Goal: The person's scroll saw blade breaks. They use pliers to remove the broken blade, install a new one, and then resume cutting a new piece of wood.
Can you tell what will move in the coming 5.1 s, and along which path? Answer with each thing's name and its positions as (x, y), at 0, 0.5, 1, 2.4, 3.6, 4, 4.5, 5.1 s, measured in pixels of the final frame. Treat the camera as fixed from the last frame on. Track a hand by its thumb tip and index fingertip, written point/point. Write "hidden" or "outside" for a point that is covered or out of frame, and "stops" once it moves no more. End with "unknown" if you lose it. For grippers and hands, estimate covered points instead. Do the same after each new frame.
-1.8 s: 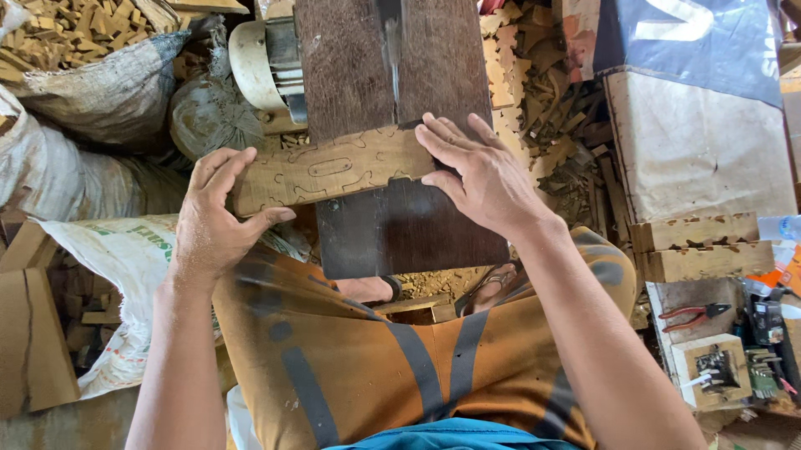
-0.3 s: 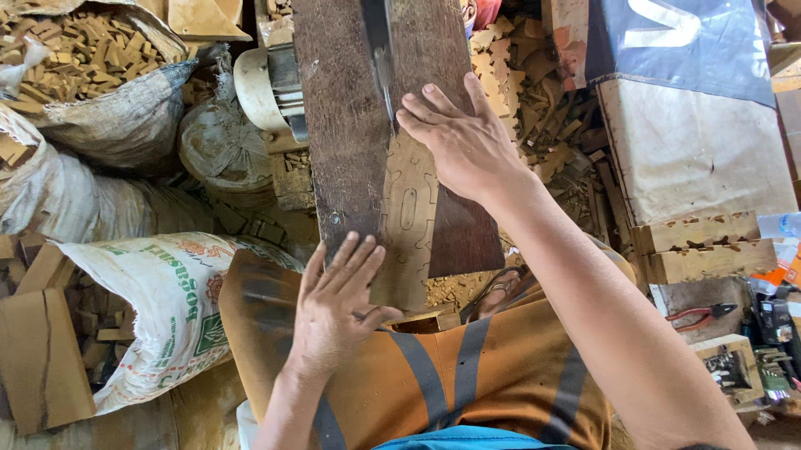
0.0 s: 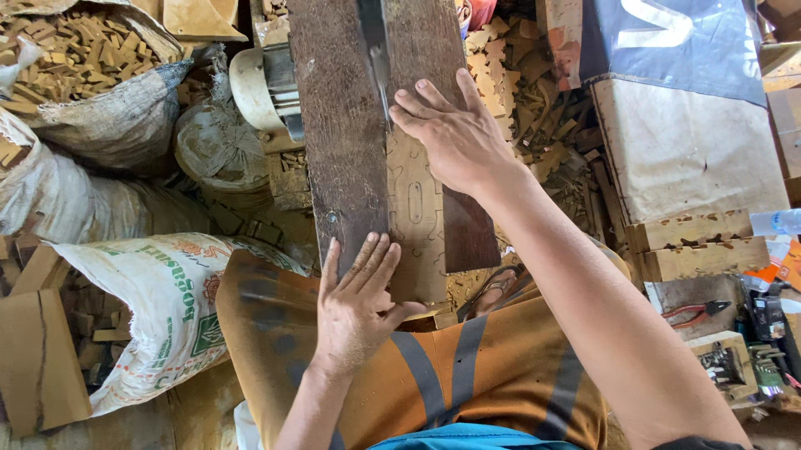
wooden board with traced pattern: (416, 206) (427, 201) (429, 195) (457, 178) (445, 114) (473, 122) (446, 207) (445, 183)
small wood offcut: hidden hidden hidden hidden (363, 97) (373, 133) hidden hidden
left hand: (429, 304)/(397, 249) (458, 295)/(420, 243) (459, 290)/(421, 239) (370, 140)/(375, 123) (370, 127)/(366, 136) (358, 141)/(354, 150) (236, 418)/(241, 412) (350, 234)/(322, 184)
right hand: (437, 138)/(390, 109) (434, 129)/(386, 104) (440, 125)/(385, 101) (399, 189)/(371, 97) (419, 142)/(408, 94) (448, 154)/(456, 105) (456, 240)/(447, 195) (429, 219)/(412, 174)

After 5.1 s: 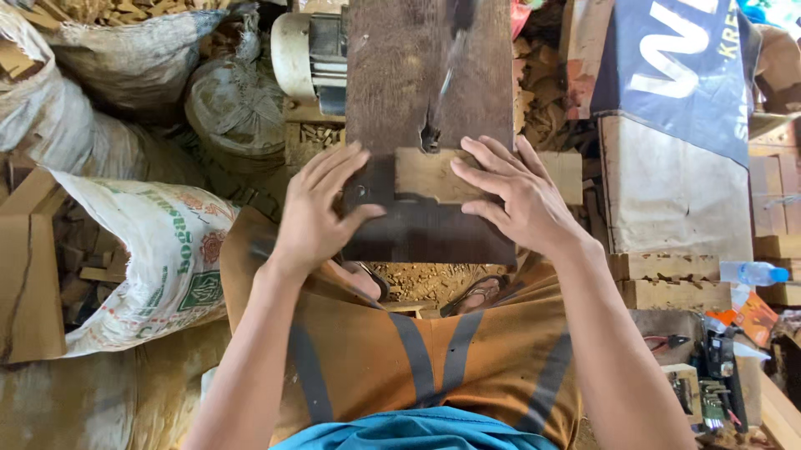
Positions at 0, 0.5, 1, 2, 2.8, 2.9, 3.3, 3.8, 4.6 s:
wooden board with traced pattern: (482, 176) (486, 149) (487, 142) (488, 90) (463, 67) (464, 68) (460, 71) (413, 68) (398, 83)
left hand: (381, 208)/(364, 155) (424, 178)/(412, 116) (424, 173)/(414, 113) (431, 187)/(415, 130) (435, 91)/(406, 47) (438, 97)/(403, 40) (437, 100)/(392, 31) (424, 105)/(390, 27) (422, 119)/(411, 62)
right hand: (460, 207)/(451, 163) (461, 178)/(451, 134) (471, 172)/(458, 125) (427, 166)/(446, 102) (456, 169)/(435, 107) (458, 169)/(438, 106) (417, 148)/(472, 110) (436, 151)/(459, 88) (451, 143)/(438, 77)

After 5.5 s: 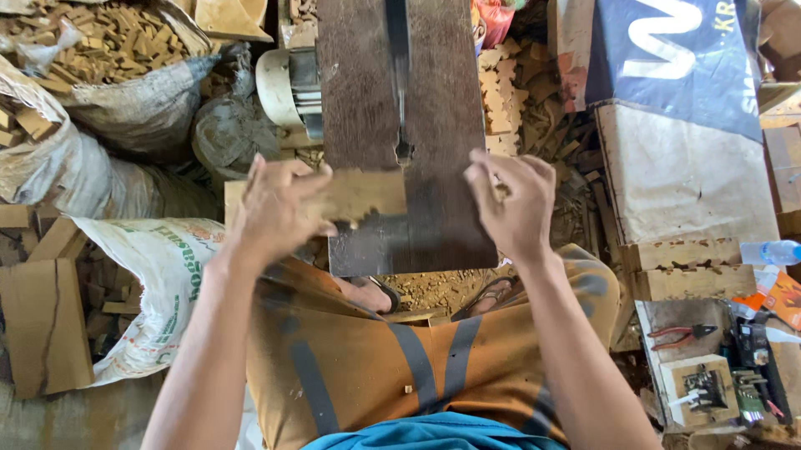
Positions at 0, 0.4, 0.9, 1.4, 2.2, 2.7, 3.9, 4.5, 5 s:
wooden board with traced pattern: (325, 199) (353, 190) (358, 168) (360, 168) (385, 206) (417, 211) (448, 158) (454, 133) (459, 126)
left hand: (336, 221)/(329, 175) (356, 220)/(323, 158) (342, 196)/(308, 143) (338, 201)/(308, 150) (344, 282)/(347, 235) (426, 294)/(400, 246) (389, 127)/(380, 129) (382, 136)/(373, 140) (377, 126)/(369, 130)
right hand: (465, 175)/(465, 157) (413, 215)/(427, 163) (413, 190)/(420, 137) (415, 181)/(421, 130) (390, 191)/(406, 110) (383, 198)/(399, 104) (430, 182)/(439, 115) (442, 159)/(443, 112) (448, 152)/(450, 109)

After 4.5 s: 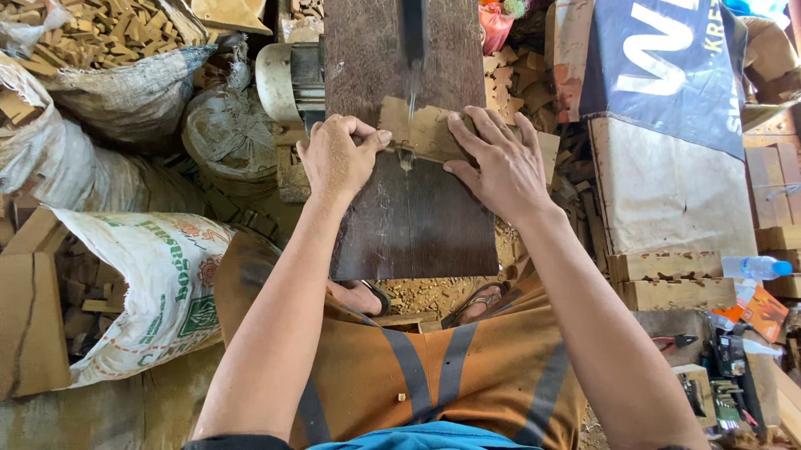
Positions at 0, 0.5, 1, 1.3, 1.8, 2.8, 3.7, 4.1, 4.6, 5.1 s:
wooden board with traced pattern: (461, 139) (466, 132) (421, 209) (417, 188) (410, 171) (410, 167) (413, 164) (417, 164) (420, 161) (426, 160)
left hand: (388, 138)/(378, 142) (383, 128)/(374, 132) (398, 232)/(361, 177) (406, 216)/(362, 157) (402, 195)/(364, 141) (401, 192)/(365, 141) (403, 191)/(363, 138) (359, 215)/(359, 157) (395, 229)/(386, 191) (434, 226)/(414, 202)
right hand: (448, 165)/(450, 118) (453, 158)/(457, 115) (429, 240)/(452, 182) (419, 221)/(450, 156) (418, 202)/(448, 140) (419, 198)/(448, 132) (421, 192)/(447, 127) (431, 188)/(440, 111) (426, 114)/(408, 88) (399, 106)/(373, 77)

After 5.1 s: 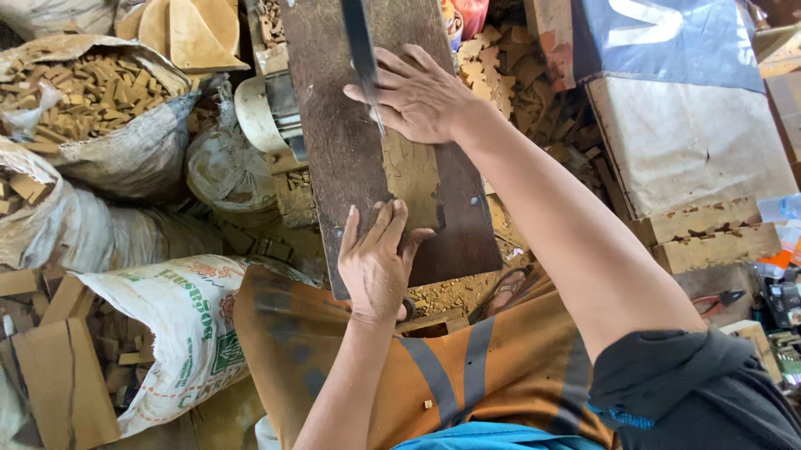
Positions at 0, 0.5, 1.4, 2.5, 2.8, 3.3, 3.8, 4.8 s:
wooden board with traced pattern: (411, 162) (412, 157) (411, 153) (409, 154) (408, 154) (403, 153) (404, 144) (385, 114)
left hand: (429, 227)/(405, 207) (440, 221)/(414, 203) (433, 220)/(410, 198) (391, 218)/(381, 190) (382, 216)/(376, 187) (375, 212)/(371, 181) (391, 211)/(380, 184) (422, 197)/(401, 176)
right hand: (375, 114)/(344, 90) (365, 115)/(337, 97) (368, 107)/(345, 88) (392, 95)/(384, 65) (400, 95)/(395, 67) (404, 92)/(401, 61) (389, 87)/(383, 65) (414, 182)/(412, 175)

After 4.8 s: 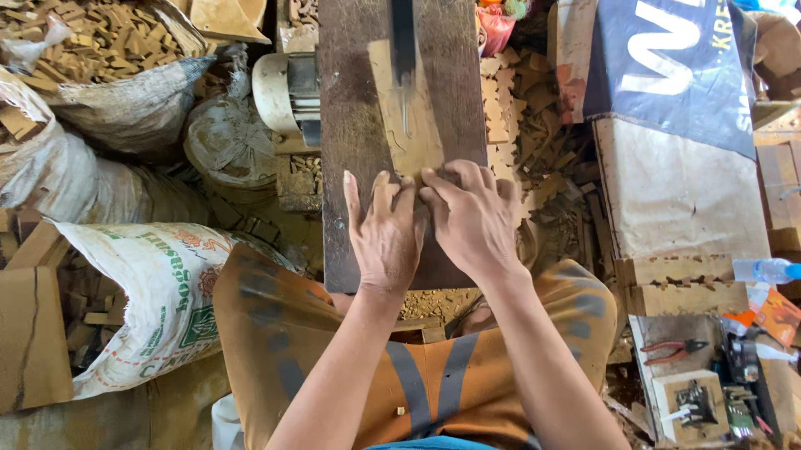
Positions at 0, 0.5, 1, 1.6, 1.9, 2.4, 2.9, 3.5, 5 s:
wooden board with traced pattern: (408, 119) (407, 126) (382, 122) (388, 146) (386, 149) (384, 150) (385, 148) (389, 139) (395, 116)
left hand: (429, 206)/(412, 182) (355, 142)/(385, 103) (357, 145)/(368, 127) (354, 182)/(355, 169) (353, 192)/(358, 178) (367, 200)/(365, 190) (370, 200)/(369, 187) (348, 171)/(358, 162) (399, 129)/(375, 108)
right hand: (426, 191)/(424, 183) (404, 211)/(427, 181) (437, 198)/(433, 156) (460, 157)/(427, 128) (472, 146)/(418, 120) (472, 135)/(410, 113) (454, 130)/(405, 114) (455, 161)/(429, 127) (439, 187)/(447, 150)

